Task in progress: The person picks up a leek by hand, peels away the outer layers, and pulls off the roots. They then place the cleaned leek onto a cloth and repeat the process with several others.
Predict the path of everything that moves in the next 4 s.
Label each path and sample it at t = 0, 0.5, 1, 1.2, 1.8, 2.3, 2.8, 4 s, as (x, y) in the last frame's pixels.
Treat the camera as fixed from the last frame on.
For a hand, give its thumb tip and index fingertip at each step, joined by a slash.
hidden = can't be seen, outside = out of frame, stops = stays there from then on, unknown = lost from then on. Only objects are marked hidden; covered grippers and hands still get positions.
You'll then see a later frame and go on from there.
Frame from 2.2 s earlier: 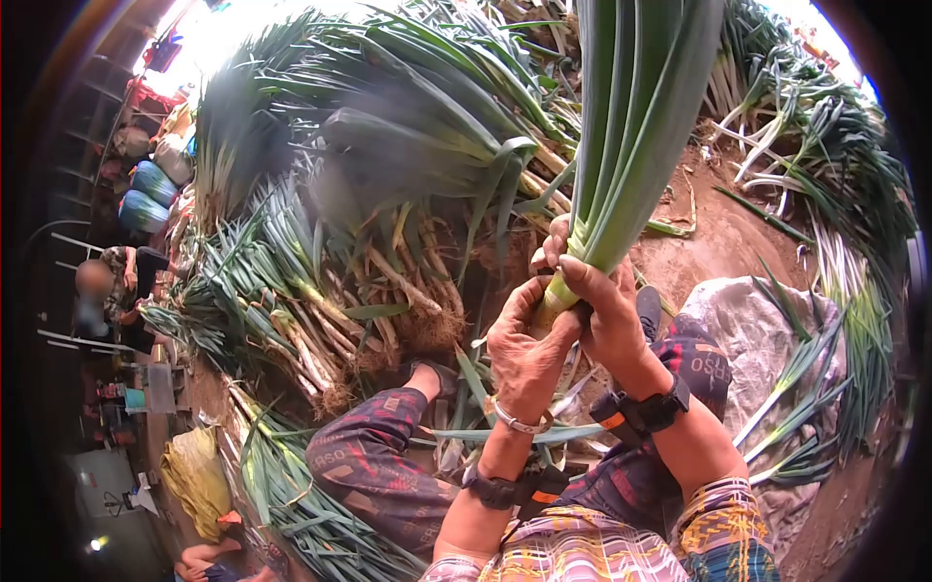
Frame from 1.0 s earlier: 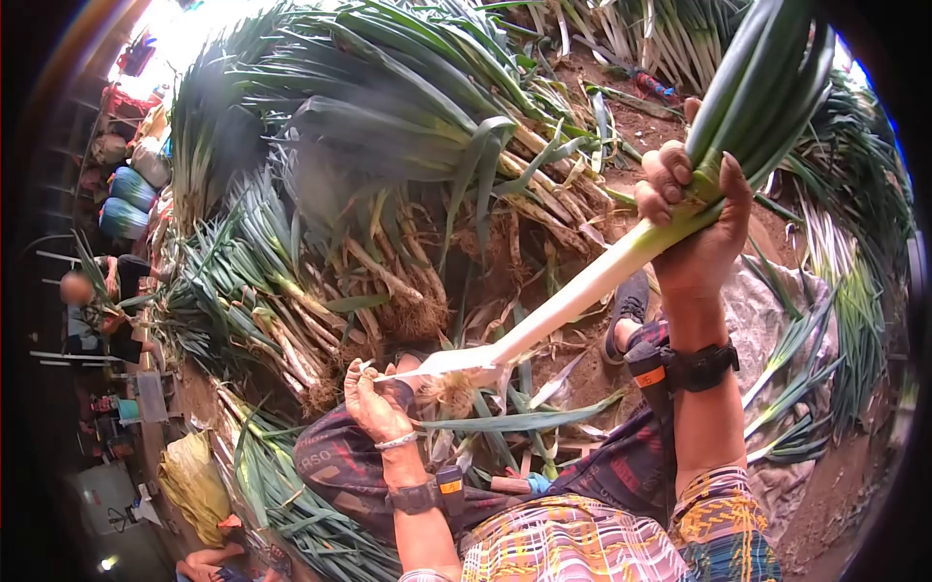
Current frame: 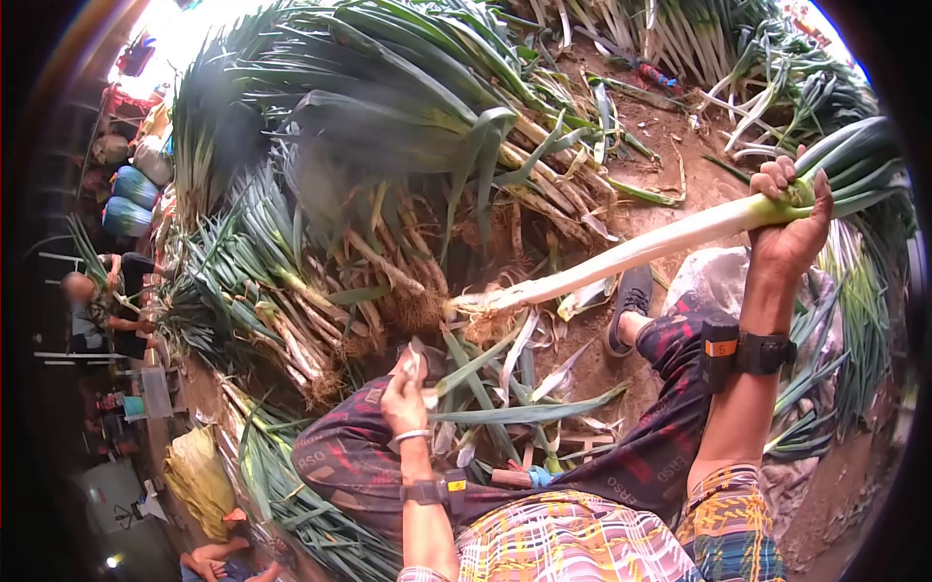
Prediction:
thick leek with long white stalk: (735, 218) (744, 238) (715, 219) (726, 215) (687, 216) (698, 213) (717, 206) (884, 300)
left hand: (415, 376)/(407, 361) (492, 357)/(493, 356) (571, 368)/(554, 318) (577, 372)/(575, 342) (565, 377)/(549, 368) (472, 385)/(468, 381) (477, 404)/(449, 375) (449, 409)/(456, 398)
right hand: (822, 178)/(799, 151) (834, 188)/(791, 122) (803, 161)/(762, 126) (821, 173)/(760, 103) (765, 151)/(719, 107) (734, 138)/(747, 115) (754, 140)/(764, 127) unknown

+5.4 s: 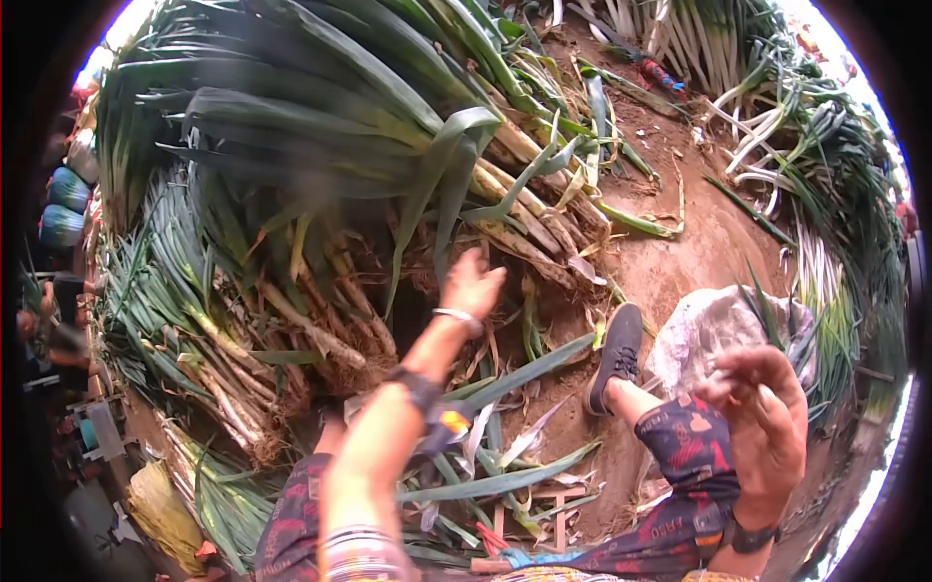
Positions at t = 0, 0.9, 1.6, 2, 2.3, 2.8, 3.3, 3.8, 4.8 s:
large leek with a bent leaf: hidden (341, 456) outside (689, 383) (697, 456) (671, 366) (693, 459) (657, 447) (457, 399)
left hand: (501, 271)/(478, 252) (431, 529)/(425, 499) outside/(513, 564) (489, 511)/(487, 502) (536, 547)/(507, 515) (559, 580)/(546, 539) outside/(548, 553) (552, 565)/(514, 541) outside/(433, 539)
right hand: (766, 397)/(741, 353) (589, 511)/(560, 463) outside/(630, 531) (853, 415)/(841, 384) (845, 417)/(831, 390) (664, 491)/(661, 447) (731, 532)/(720, 458) (704, 497)/(693, 430) (532, 520)/(519, 494)

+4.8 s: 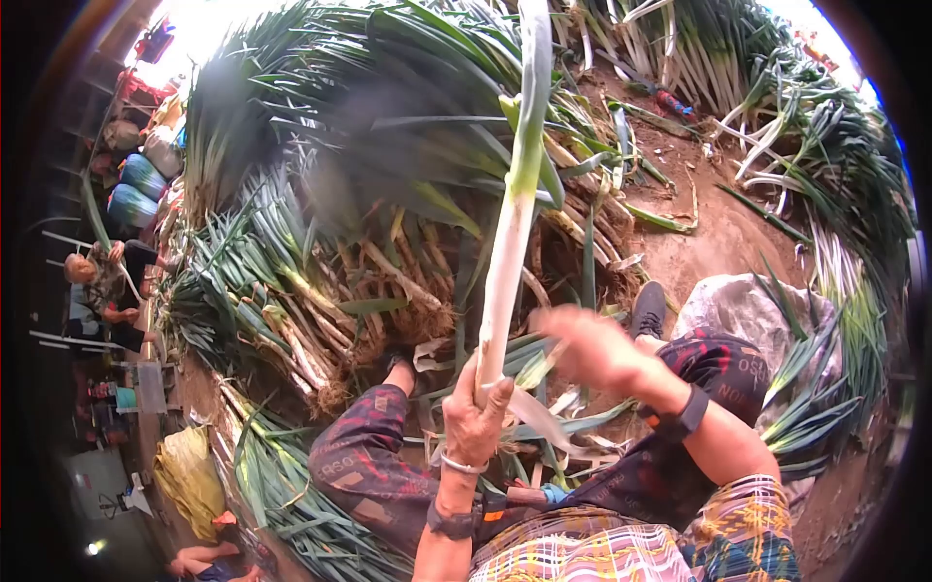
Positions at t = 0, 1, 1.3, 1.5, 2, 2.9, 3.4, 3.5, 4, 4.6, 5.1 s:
large leek with a bent leaf: (517, 204) (641, 296) (612, 335) (579, 366) (647, 305) (650, 296) (625, 292) (614, 294) (664, 288) (746, 431) (686, 506)
left hand: (514, 384)/(490, 352) (514, 421)/(514, 412) (508, 409)/(486, 367) (533, 357)/(473, 290) (489, 375)/(461, 343) (561, 453)/(576, 418) (520, 517)/(529, 484) (508, 532)/(517, 507) (457, 494)/(428, 462) (524, 507)/(519, 484) (619, 512)/(617, 483)
right hand: (564, 352)/(555, 338) (676, 216)/(658, 226) (644, 247)/(620, 272) (608, 285)/(552, 296) (674, 219)/(645, 220) (678, 206)/(649, 195) (636, 197)/(630, 206) (627, 196)/(624, 206) (702, 206)/(692, 206) (846, 372)/(834, 333) (786, 496)/(777, 450)

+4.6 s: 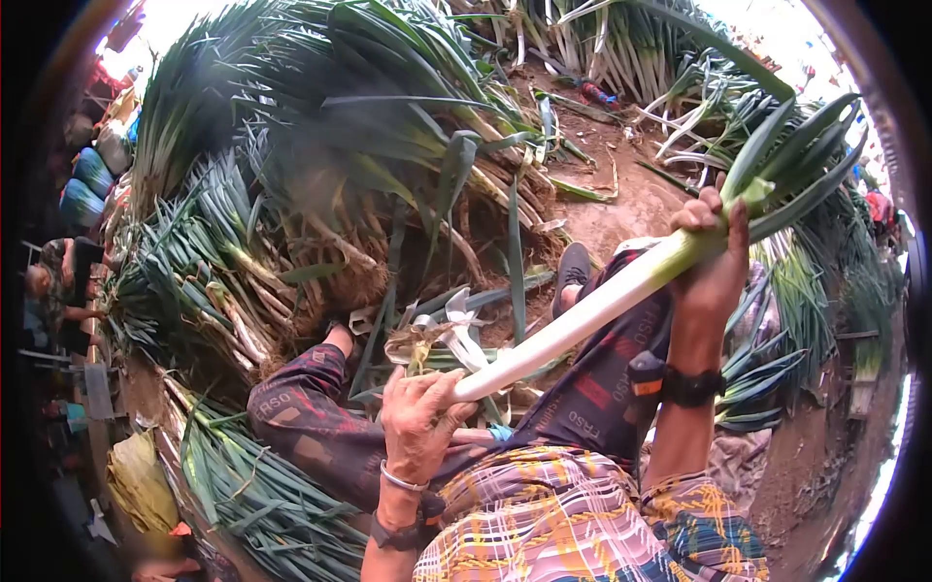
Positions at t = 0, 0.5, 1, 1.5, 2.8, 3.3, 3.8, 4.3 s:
large leek with a bent leaf: (663, 265) (629, 346) (642, 389) (613, 336) (747, 371) (821, 365) (802, 398) (822, 363)
long leek leaf with white sheath: hidden hidden hidden hidden (277, 317) (217, 337) (213, 256) (464, 294)
left hand: (468, 406)/(460, 374) (565, 389)/(555, 348) (562, 485)/(586, 444) (607, 386)/(587, 304) (270, 344)/(286, 331) (220, 340)/(237, 336) (250, 275)/(256, 264) (723, 405)/(730, 363)
right hand: (744, 208)/(724, 185) (723, 293)/(693, 256) (770, 390)/(715, 267) (731, 297)/(667, 243) (868, 351)/(858, 335) (890, 357)/(885, 367) (840, 364)/(837, 371) (862, 346)/(852, 351)

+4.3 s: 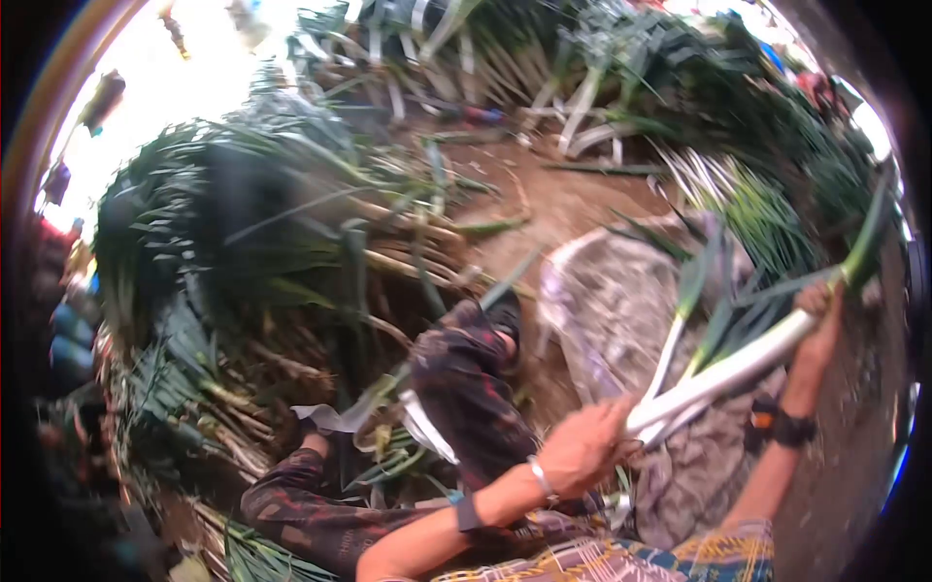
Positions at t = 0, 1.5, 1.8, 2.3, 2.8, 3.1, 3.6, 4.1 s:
leek with dirty, curved stalk: hidden hidden hidden (301, 294) (296, 329) (279, 347) (267, 367) (193, 386)
thin leek with narrow leaves: hidden hidden hidden hidden (379, 298) (401, 303) (353, 237) hidden
left hand: (634, 447)/(633, 397) (324, 456)/(324, 444) (253, 463)/(254, 452) (319, 300)/(308, 306) (300, 333)/(318, 327) (282, 342)/(297, 338) (265, 378)/(290, 367) (233, 388)/(229, 392)
right hand: (837, 283)/(826, 292) (351, 208)/(363, 184) (401, 297)/(402, 275) (370, 229)/(372, 227) (368, 240)/(368, 240) (316, 313)/(318, 311) (315, 206)/(319, 196) (264, 333)/(251, 314)

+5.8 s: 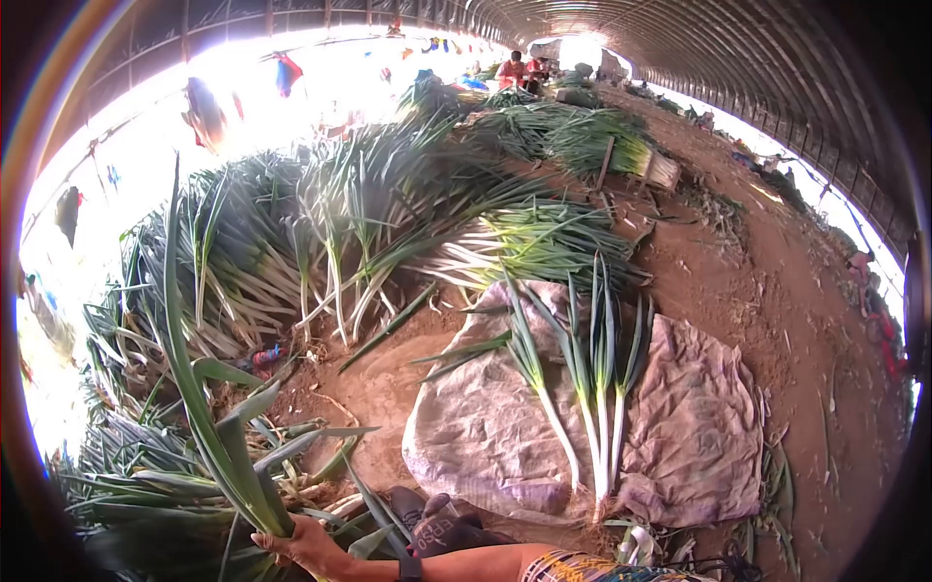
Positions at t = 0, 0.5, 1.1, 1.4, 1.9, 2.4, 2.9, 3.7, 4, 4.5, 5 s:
leek with dirty, curved stalk: hidden hidden (288, 581) outside outside (298, 567) outside outside outside outside outside

